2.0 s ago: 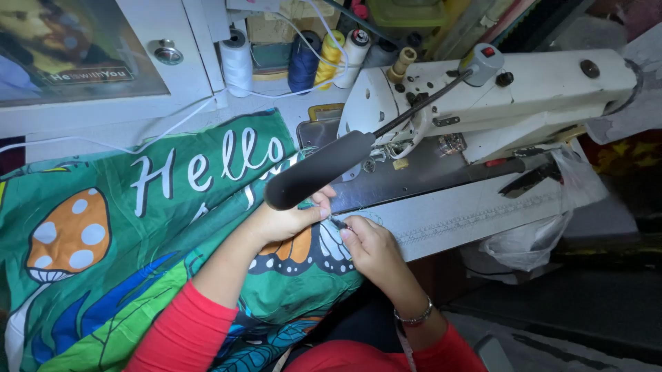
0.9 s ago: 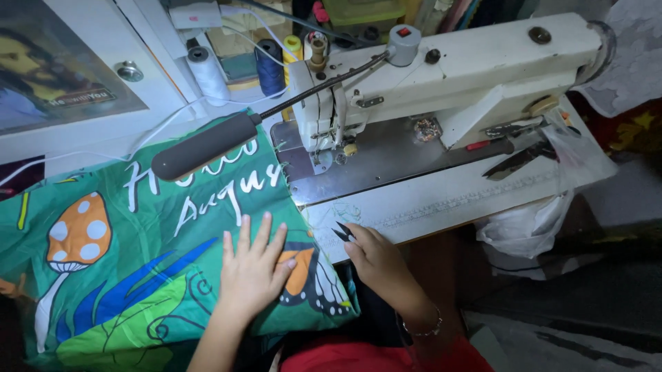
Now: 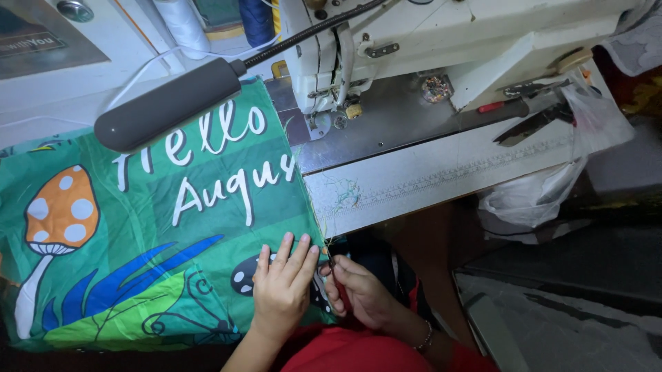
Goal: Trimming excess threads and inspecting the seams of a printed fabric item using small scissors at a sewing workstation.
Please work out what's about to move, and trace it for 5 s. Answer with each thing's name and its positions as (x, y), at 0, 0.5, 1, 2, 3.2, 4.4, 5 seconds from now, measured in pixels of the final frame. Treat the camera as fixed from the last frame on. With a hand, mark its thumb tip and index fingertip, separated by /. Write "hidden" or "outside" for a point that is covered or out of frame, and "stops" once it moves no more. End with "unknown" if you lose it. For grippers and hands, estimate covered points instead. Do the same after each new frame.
green printed fabric: (155, 232) (156, 233) (157, 231) (159, 225) (161, 228) (167, 228) (168, 229)
red-handled thread snips: (335, 274) (337, 273) (340, 274) (342, 265) (366, 242) (344, 270) (344, 269)
left hand: (307, 269)/(319, 250) (317, 270)/(324, 251) (313, 270)/(324, 252) (315, 260)/(329, 243) (309, 264)/(328, 253) (316, 276)/(333, 262) (318, 278)/(333, 264)
right hand: (333, 265)/(325, 273) (334, 261)/(328, 271) (336, 257)/(327, 270) (333, 244)/(331, 255) (367, 227)/(344, 242) (339, 248)/(337, 263) (339, 246)/(338, 262)

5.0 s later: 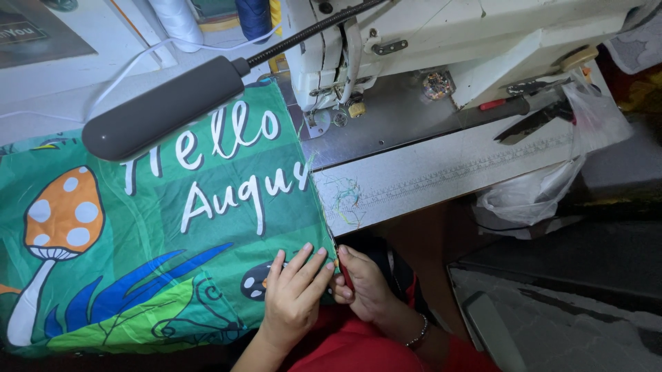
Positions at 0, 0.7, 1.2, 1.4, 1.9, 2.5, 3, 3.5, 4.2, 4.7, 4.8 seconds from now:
green printed fabric: (162, 234) (163, 236) (164, 238) (164, 238) (167, 239) (160, 253) (157, 264) stops
red-handled thread snips: (343, 271) (343, 269) (343, 266) (341, 263) (341, 260) (369, 244) (341, 272) (341, 271) (337, 265) (334, 260) (335, 257)
left hand: (318, 281)/(334, 267) (316, 286)/(335, 272) (315, 290)/(334, 275) (316, 292)/(335, 277) (317, 293)/(336, 280) (310, 236)/(297, 201) (309, 251)/(305, 223) (307, 242)/(302, 218) (309, 245)/(307, 220) stops
right hand: (339, 247)/(337, 263) (340, 243)/(335, 259) (342, 242)/(334, 260) (340, 240)/(333, 258) (341, 237)/(334, 252) (378, 229)/(350, 231) (339, 263)/(327, 270) (340, 262)/(333, 276) (332, 249)/(326, 266) (330, 246)/(322, 261) (331, 245)/(323, 259)

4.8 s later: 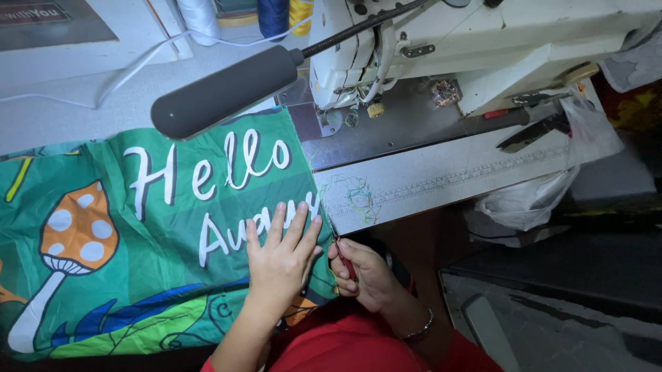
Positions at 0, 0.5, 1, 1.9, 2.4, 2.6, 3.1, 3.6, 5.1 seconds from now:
green printed fabric: (169, 252) (169, 255) (167, 253) (174, 265) (176, 269) (177, 269) (177, 271) (165, 263) (164, 281)
red-handled thread snips: (343, 254) (341, 255) (343, 257) (340, 256) (338, 254) (338, 254) (353, 240) (352, 243) (335, 268)
left hand: (320, 245)/(320, 218) (321, 248)/(321, 222) (315, 229)/(310, 193) (319, 239)/(311, 203) (319, 246)/(314, 210) (319, 246)/(313, 211) (318, 249)/(314, 213) (308, 202)/(275, 133) (308, 250)/(314, 237)
right hand: (340, 242)/(332, 255) (338, 241)/(331, 256) (338, 242)/(331, 257) (338, 242)/(329, 258) (336, 241)/(327, 256) (336, 240)/(328, 257) (352, 233)/(344, 247) (353, 240)/(338, 250) (333, 253)/(323, 266)

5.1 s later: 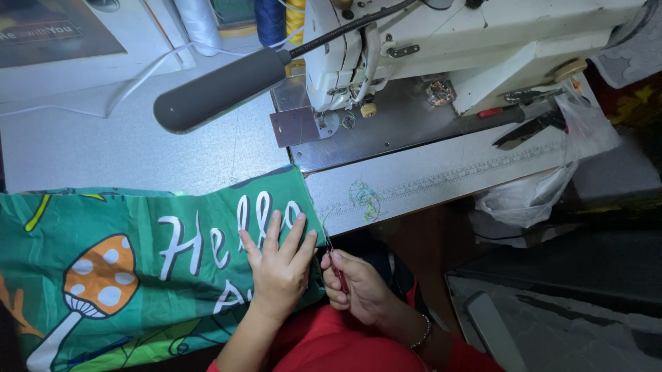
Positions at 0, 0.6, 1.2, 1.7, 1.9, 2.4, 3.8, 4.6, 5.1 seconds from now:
green printed fabric: (171, 279) (170, 278) (171, 278) (162, 277) (161, 278) (165, 279) (168, 285) (152, 286) (148, 283)
red-handled thread snips: (336, 267) (335, 259) (336, 248) (357, 237) (373, 219) (396, 185) (265, 172) (386, 182) (349, 250)
left hand: (309, 248)/(315, 236) (309, 250)/(315, 237) (314, 249)/(315, 238) (308, 209)/(290, 159) (303, 212)/(292, 173) (306, 206)/(288, 195) (286, 238)/(219, 181) (281, 226)/(268, 200) (312, 213)/(312, 205)
right hand: (333, 252)/(324, 265) (333, 249)/(325, 262) (337, 239)/(331, 252) (360, 231)/(343, 238) (377, 213)/(353, 222) (402, 192)/(395, 178) (267, 186)/(257, 172) (383, 181)/(373, 170) (347, 243)/(330, 247)

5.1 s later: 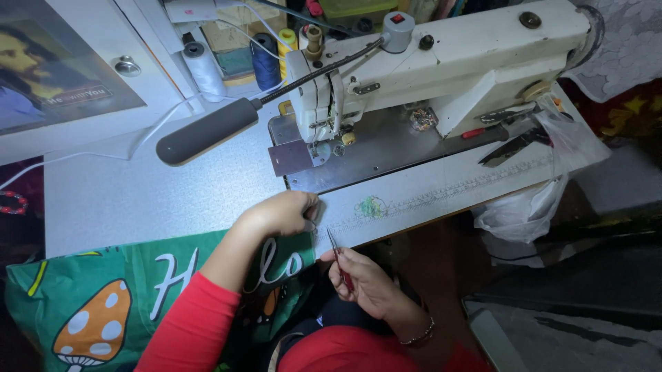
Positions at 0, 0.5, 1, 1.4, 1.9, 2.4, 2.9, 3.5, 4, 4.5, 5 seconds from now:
green printed fabric: (157, 305) (157, 305) (157, 305) (157, 305) (157, 305) (165, 317) (168, 319) (162, 325) (154, 308) stops
red-handled thread snips: (340, 261) (340, 261) (324, 238) (366, 242) (337, 211) (289, 212) (267, 245) (316, 250) (304, 272) (330, 230) (277, 240)
left hand: (305, 228)/(304, 221) (321, 213)/(330, 197) (324, 208)/(330, 192) (322, 174)/(333, 160) (265, 233)/(256, 239) (317, 261)/(290, 259) (299, 274)/(296, 271) (286, 256)/(279, 213) (297, 215)/(294, 218) (282, 203)/(283, 202) (266, 193)/(274, 184)
right hand: (338, 255)/(323, 260) (335, 252)/(324, 261) (320, 233)/(313, 244) (366, 247)/(356, 250) (338, 224)/(336, 208) (297, 224)/(283, 209) (279, 251)/(269, 248) (320, 255)/(306, 247) (308, 284)/(296, 262) (335, 238)/(333, 230) (280, 244)/(287, 244)

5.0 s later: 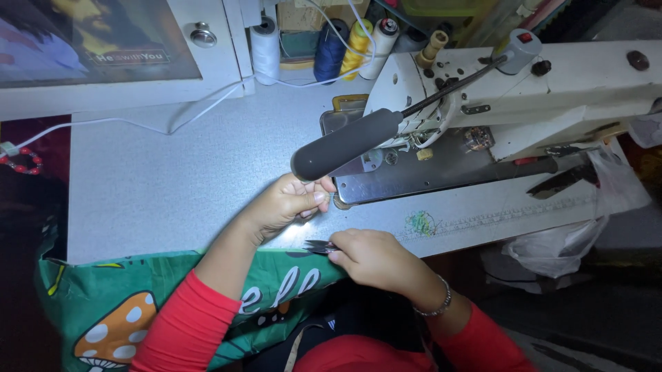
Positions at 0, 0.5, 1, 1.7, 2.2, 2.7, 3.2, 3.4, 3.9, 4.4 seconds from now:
red-handled thread snips: (325, 247) (317, 249) (306, 251) (278, 242) (310, 226) (333, 197) (401, 219) (363, 212) (396, 213) (467, 206)
left hand: (325, 197)/(334, 189) (323, 193)/(332, 185) (312, 182)/(316, 173) (272, 160)/(272, 151) (258, 156)/(257, 146) (306, 185)/(322, 167) (269, 147)/(297, 136) (275, 151)/(307, 158) (277, 158)/(293, 149) (192, 138)/(191, 129)
right hand: (331, 254)/(332, 251) (326, 251)/(326, 254) (314, 252)/(317, 257) (284, 249)/(288, 245) (317, 234)/(309, 235) (341, 177)/(321, 188) (404, 207)/(387, 214) (367, 202)/(345, 212) (403, 200)/(383, 207) (473, 215)/(458, 217)

